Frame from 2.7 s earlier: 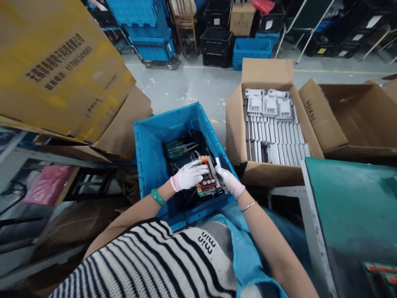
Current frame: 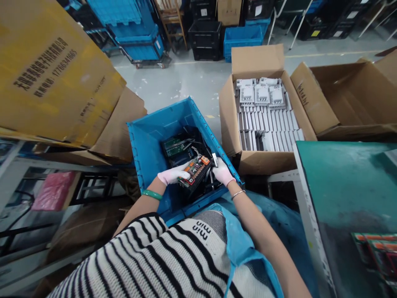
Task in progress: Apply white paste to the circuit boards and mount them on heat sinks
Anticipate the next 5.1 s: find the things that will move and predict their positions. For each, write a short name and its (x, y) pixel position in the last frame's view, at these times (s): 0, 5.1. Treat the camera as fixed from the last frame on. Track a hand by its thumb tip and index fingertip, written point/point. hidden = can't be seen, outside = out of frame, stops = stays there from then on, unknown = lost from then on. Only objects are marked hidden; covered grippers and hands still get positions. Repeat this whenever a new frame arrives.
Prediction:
orange and green circuit board: (195, 172) (376, 215)
left hand: (191, 175)/(199, 160) (195, 156)/(202, 159)

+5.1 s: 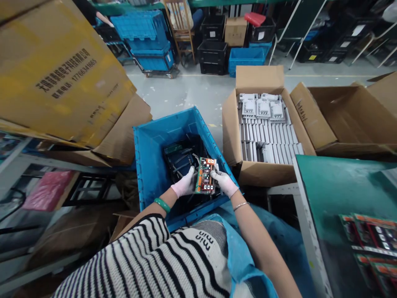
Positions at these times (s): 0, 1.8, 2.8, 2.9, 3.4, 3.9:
orange and green circuit board: (206, 175) hidden (199, 171) (203, 173) (191, 176) (194, 174)
small metal hand tool: (217, 169) (206, 174) (213, 170) stops
right hand: (208, 170)/(208, 173) (207, 177)/(204, 172) (206, 179)/(213, 163) (207, 178)/(211, 165) (210, 175)/(208, 166) (213, 177)/(208, 170)

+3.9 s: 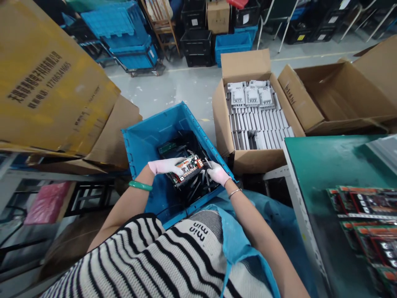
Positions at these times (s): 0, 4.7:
orange and green circuit board: (167, 148) (159, 137)
small metal hand tool: (208, 165) (200, 172)
left hand: (183, 174)/(193, 162) (166, 139)/(160, 142)
right hand: (207, 170)/(202, 164) (202, 173)/(199, 173)

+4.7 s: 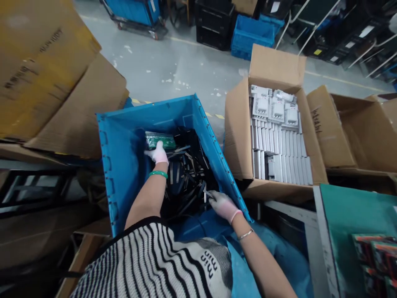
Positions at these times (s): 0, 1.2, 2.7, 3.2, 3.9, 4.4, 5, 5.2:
orange and green circuit board: (160, 141) (211, 195) (187, 180) (196, 207) (197, 195) (200, 196) (199, 195) (195, 187)
small metal hand tool: (206, 195) (226, 194) (220, 188) (222, 189) (223, 189) stops
right hand: (210, 199)/(204, 195) (215, 199)/(211, 197) (216, 195)/(218, 180) (216, 193)/(216, 183) (222, 196)/(216, 184) (222, 197)/(214, 189) (221, 198)/(215, 192) (222, 196)/(217, 188)

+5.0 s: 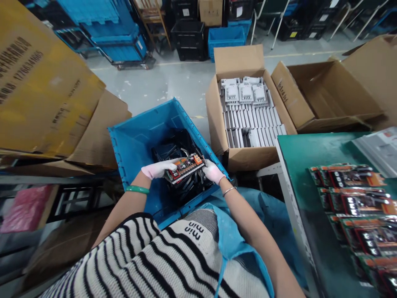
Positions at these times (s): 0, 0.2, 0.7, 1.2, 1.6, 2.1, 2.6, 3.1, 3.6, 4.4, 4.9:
orange and green circuit board: (356, 203) (356, 203) (356, 203) (356, 203) (356, 203) (356, 203) (356, 203) (356, 203) (365, 189) outside outside
orange and green circuit board: (346, 177) (346, 177) (346, 177) (346, 177) (346, 177) (346, 177) (346, 177) (346, 177) (353, 168) (379, 239) (379, 239)
orange and green circuit board: (184, 169) (180, 163) (216, 144) (377, 208) outside outside outside outside outside outside outside
orange and green circuit board: (378, 272) (378, 272) (378, 272) (378, 272) (378, 272) (378, 272) (378, 272) (378, 272) (396, 253) outside outside
small metal hand tool: (204, 162) (205, 162) (237, 150) outside outside outside outside outside hidden hidden hidden
left hand: (177, 168)/(186, 159) (175, 165)/(180, 154) (209, 156)/(214, 133) (387, 232)/outside outside outside (377, 202)/(368, 190) (350, 147)/(340, 142) (349, 160)/(328, 157) (389, 236)/(372, 238) outside
right hand: (201, 168)/(197, 164) (202, 166)/(198, 162) (228, 148)/(228, 144) outside outside outside outside outside outside outside (352, 258)/(326, 231)

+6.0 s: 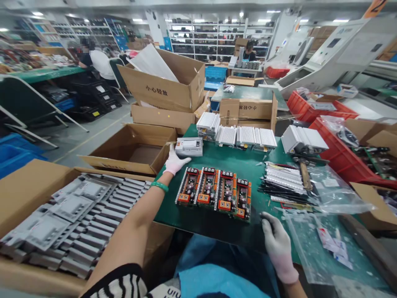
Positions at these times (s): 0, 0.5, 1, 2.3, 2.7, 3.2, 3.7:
orange and green circuit board: (189, 186) (189, 186) (189, 186) (208, 175) (209, 173) (208, 175) (209, 176)
small white paste tube: (327, 239) (327, 239) (327, 239) hidden (331, 234) (334, 235) (315, 225)
left hand: (189, 159)/(171, 145) (185, 150)/(168, 140) (178, 179)/(181, 174) (204, 174)/(203, 168) (211, 182)/(206, 175) (215, 193)/(208, 181) (213, 194)/(209, 183)
right hand: (263, 220)/(261, 215) (261, 219)/(258, 214) (250, 223)/(257, 208) (306, 212)/(308, 203) (335, 244)/(347, 251) (332, 243)/(343, 255) (320, 229)/(316, 222)

